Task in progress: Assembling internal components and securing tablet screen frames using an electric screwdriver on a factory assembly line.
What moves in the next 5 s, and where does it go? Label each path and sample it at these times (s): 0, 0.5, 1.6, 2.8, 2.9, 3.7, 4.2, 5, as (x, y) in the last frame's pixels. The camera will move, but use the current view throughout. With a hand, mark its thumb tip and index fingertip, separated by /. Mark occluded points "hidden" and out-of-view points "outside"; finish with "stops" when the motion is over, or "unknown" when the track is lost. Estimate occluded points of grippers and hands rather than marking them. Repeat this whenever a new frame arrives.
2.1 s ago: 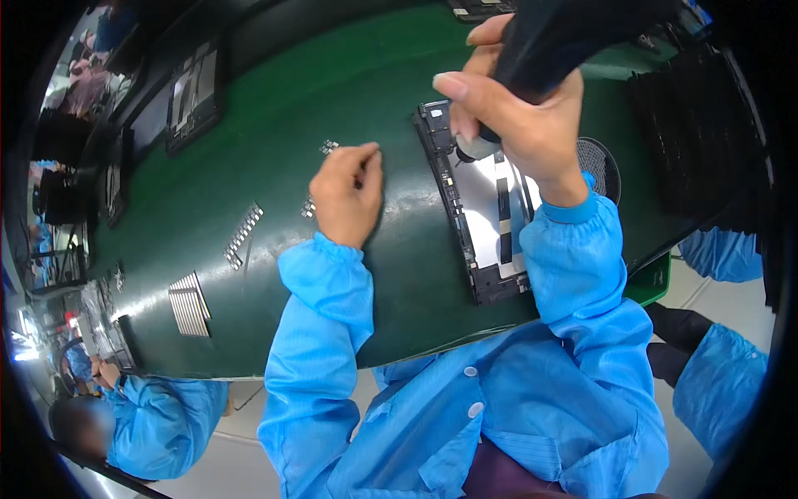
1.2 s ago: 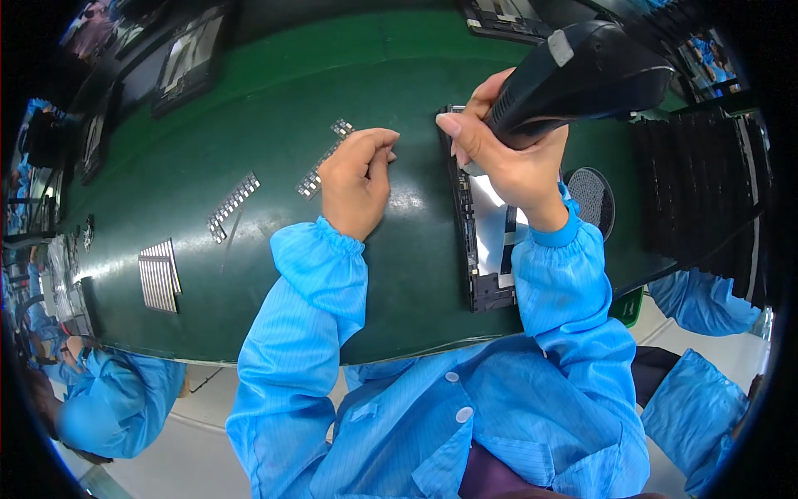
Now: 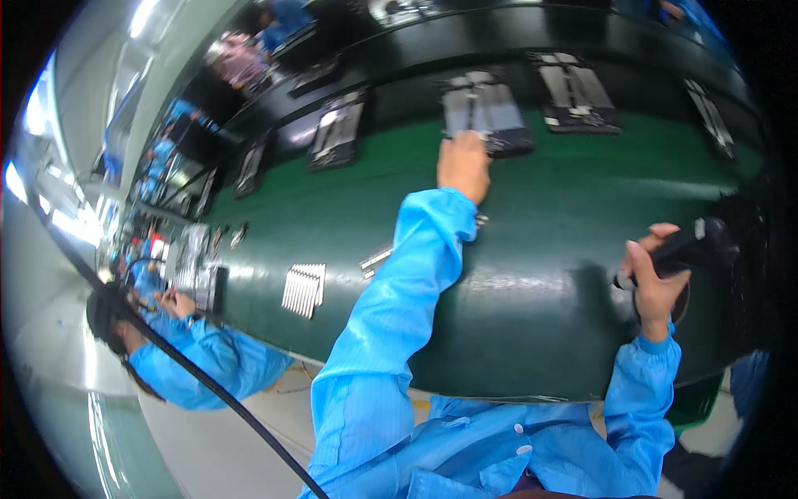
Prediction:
black electric screwdriver: (680, 253) (691, 249) (647, 229) (723, 226) (722, 224) (718, 224) (728, 234) (731, 245)
tablet screen frame: (484, 115) (384, 123) stops
tablet screen frame: (574, 94) (574, 94) (543, 89) (590, 247) (591, 245) (606, 261) (596, 265) (596, 265)
left hand: (485, 160)/(479, 149) (602, 289)/(605, 281) (514, 133)/(522, 116) (539, 207)/(537, 152) (539, 209)/(539, 153) (549, 218)/(546, 204) (548, 251)/(544, 247) (556, 240)/(535, 224)
right hand: (633, 245)/(652, 224) (662, 226)/(685, 195) (622, 252)/(634, 230) (690, 214)/(703, 207) (689, 214)/(703, 206) (688, 212)/(700, 203) (696, 224)/(709, 207) (701, 228)/(713, 212)

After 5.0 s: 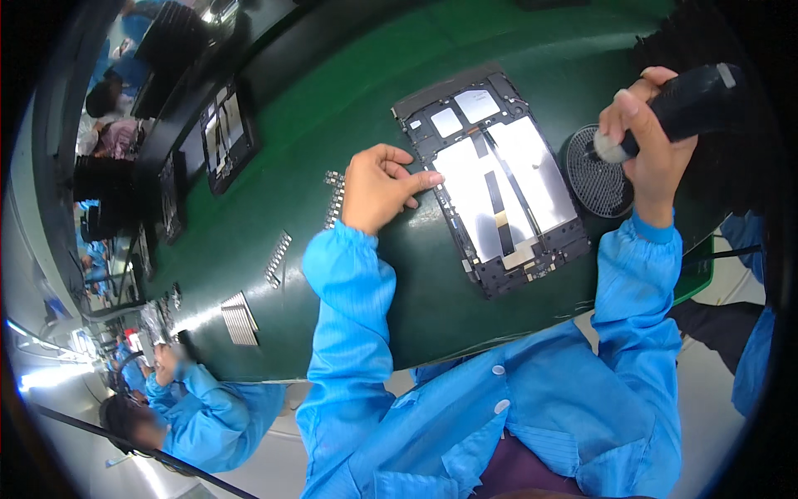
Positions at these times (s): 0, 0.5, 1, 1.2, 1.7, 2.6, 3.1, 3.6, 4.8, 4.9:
black electric screwdriver: (676, 110) (473, 47) (466, 50) (454, 56) (469, 91) (648, 73) (640, 72) (627, 51) (423, 64) (418, 63)
strip of small metal clips: (335, 200) (335, 200) (335, 200) (335, 200) (334, 207) (340, 210) (323, 219) stops
left hand: (431, 175)/(403, 166) (446, 168)/(427, 170) (448, 168)/(431, 169) (444, 164)/(429, 166) (355, 176)/(331, 174) (338, 188)/(335, 186) (346, 177)/(340, 168) (405, 165)/(402, 158) (339, 151)/(342, 140) (339, 153)/(343, 142)
right hand: (617, 97)/(629, 69) (396, 133)/(400, 86) (395, 135)/(398, 90) (387, 144)/(393, 104) (393, 166)/(395, 124) (592, 71)/(605, 54) (583, 75)/(598, 63) (527, 73)/(542, 30) (365, 150)/(369, 117) (363, 150)/(368, 119)

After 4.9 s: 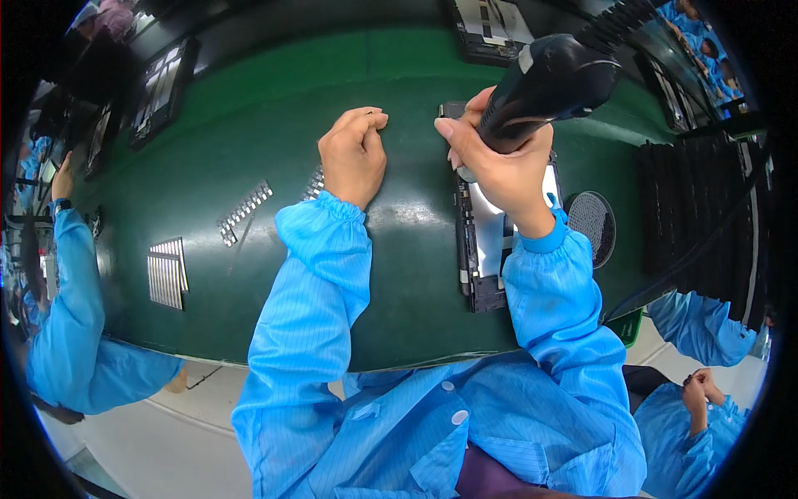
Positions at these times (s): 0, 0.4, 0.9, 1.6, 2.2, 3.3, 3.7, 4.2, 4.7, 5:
black electric screwdriver: (539, 90) (680, 128) (735, 189) (691, 184) (677, 171) (691, 178) (630, 107) (560, 86) (545, 84) (557, 112)
tablet screen frame: (501, 206) (501, 206) (426, 159) (240, 46) stops
tablet screen frame: (493, 27) (493, 27) (493, 27) (491, 19) (514, 56) (504, 217) stops
left hand: (370, 123)/(380, 114) (508, 286)/(527, 240) (479, 257)/(480, 219) (405, 60)/(425, 34) (449, 94)/(476, 54) (447, 187)/(445, 175) (461, 182)/(455, 175) (462, 176)/(453, 175) (460, 177)/(454, 178) (453, 173)/(447, 177)
right hand: (438, 130)/(460, 105) (613, 84)/(632, 71) (715, 147)/(726, 131) (656, 165)/(667, 157) (641, 165)/(654, 159) (636, 161)/(651, 146) (536, 122)/(562, 82) (470, 115)/(491, 82) (456, 121)/(479, 89) (456, 149)/(477, 117)

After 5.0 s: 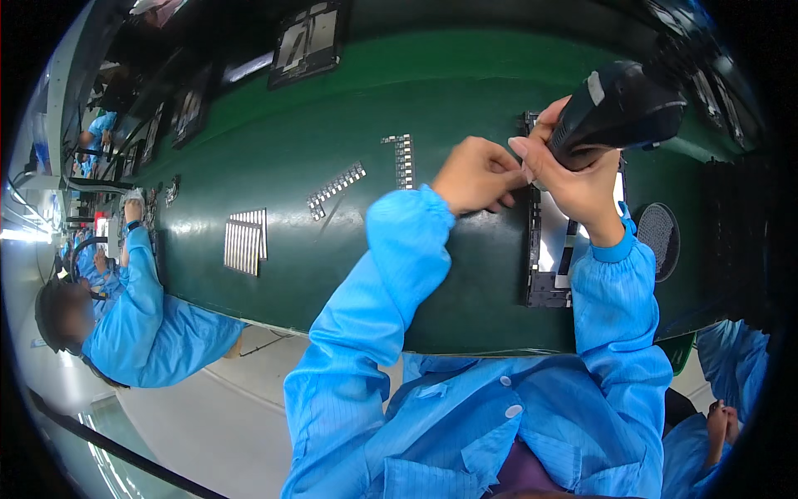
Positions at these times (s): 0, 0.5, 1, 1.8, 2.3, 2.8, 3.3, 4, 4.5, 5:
black electric screwdriver: (605, 115) (727, 178) (719, 204) (714, 198) (733, 191) (589, 66) (584, 71) (604, 84) (735, 223) (712, 205)
tablet screen frame: (569, 212) (569, 212) (569, 212) (569, 212) (569, 212) (569, 212) (569, 212) (569, 212) (544, 137) (435, 19)
strip of small metal clips: (404, 162) (422, 182) (431, 196) hidden hidden (430, 175) stops
left hand: (518, 169)/(512, 173) (418, 153)/(395, 139) (423, 183)/(417, 158) (438, 176)/(433, 163) (448, 167)/(446, 160) (442, 150)/(438, 143) (440, 152)/(445, 143) (466, 181)/(479, 165) (533, 220)/(546, 203) (419, 55)/(416, 40)
right hand: (518, 144)/(536, 117) (670, 157)/(691, 122) (685, 186)/(697, 178) (677, 185)/(688, 179) (689, 167)/(707, 153) (520, 84)/(538, 57) (515, 92)/(532, 67) (520, 109)/(541, 78) (695, 197)/(710, 187) (669, 188)/(685, 179)

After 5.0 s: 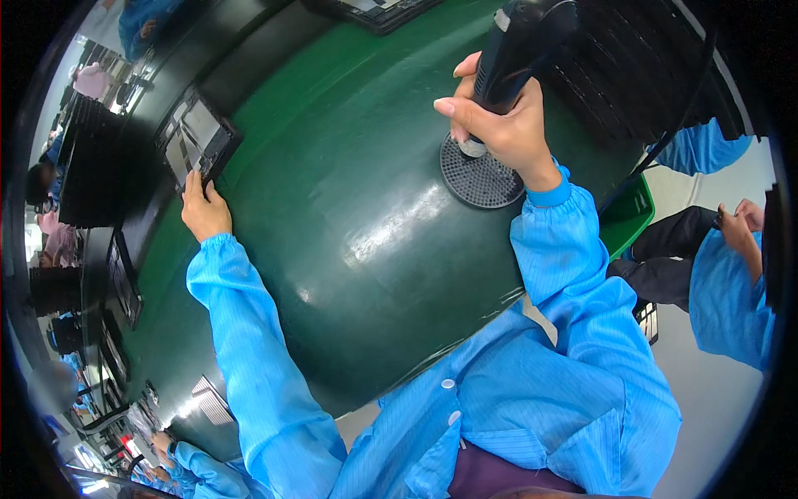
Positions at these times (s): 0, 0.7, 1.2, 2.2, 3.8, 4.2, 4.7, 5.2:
black electric screwdriver: (511, 62) (545, 55) (597, 99) (474, 47) (273, 94) (277, 98) (274, 111) (265, 116)
tablet screen frame: (199, 137) (141, 242) stops
tablet screen frame: (380, 10) (380, 10) outside (365, 207) stops
strip of small metal clips: (226, 314) (226, 314) (226, 314) (226, 314) (226, 314) (226, 314) (226, 314) (240, 296)
left hand: (207, 181)/(197, 171) (269, 130)/(250, 119) (355, 52)/(350, 20) (312, 230)/(306, 211) (327, 191)/(324, 188) (327, 190)/(322, 189) (320, 202)/(318, 198) (246, 306)/(235, 300)
right hand: (442, 103)/(456, 72) (461, 96)/(478, 58) (498, 120)/(517, 81) (387, 111)/(394, 55) (249, 171)/(246, 136) (253, 173)/(248, 139) (256, 191)/(251, 159) (241, 203)/(236, 161)

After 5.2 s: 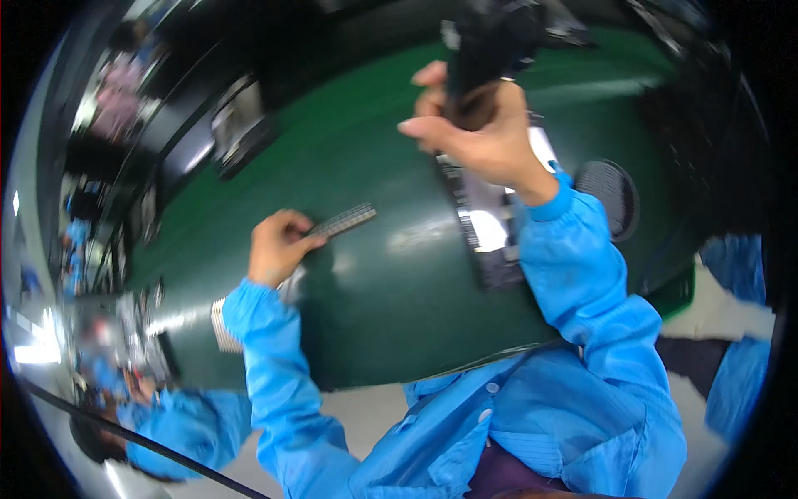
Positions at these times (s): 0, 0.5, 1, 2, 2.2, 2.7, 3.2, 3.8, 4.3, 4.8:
black electric screwdriver: (483, 62) (671, 142) (654, 125) (640, 109) (660, 114) (477, 77) (469, 72) (464, 100) (519, 91) (571, 170)
tablet screen frame: (501, 200) (501, 200) (501, 200) (490, 194) (499, 217) (499, 217) (499, 217) (499, 217) (502, 199) (304, 92)
strip of small metal clips: (343, 222) (362, 236) (375, 230) hidden hidden hidden hidden hidden (323, 256) (323, 256)
left hand: (318, 239)/(307, 229) (331, 249)/(318, 243) (377, 231)/(371, 226) (413, 95)/(406, 98) (430, 113)/(424, 113) (388, 125)/(387, 123) (379, 133)/(382, 125) (371, 177)/(378, 163) (509, 312)/(507, 281) (328, 147)/(318, 133)
right hand: (415, 126)/(427, 85) (624, 136)/(639, 112) (605, 130)/(619, 108) (592, 123)/(607, 108) (607, 116)/(623, 95) (408, 130)/(422, 84) (403, 134)/(415, 94) (391, 171)/(402, 136) (444, 125)/(458, 73) (479, 212)/(498, 164)

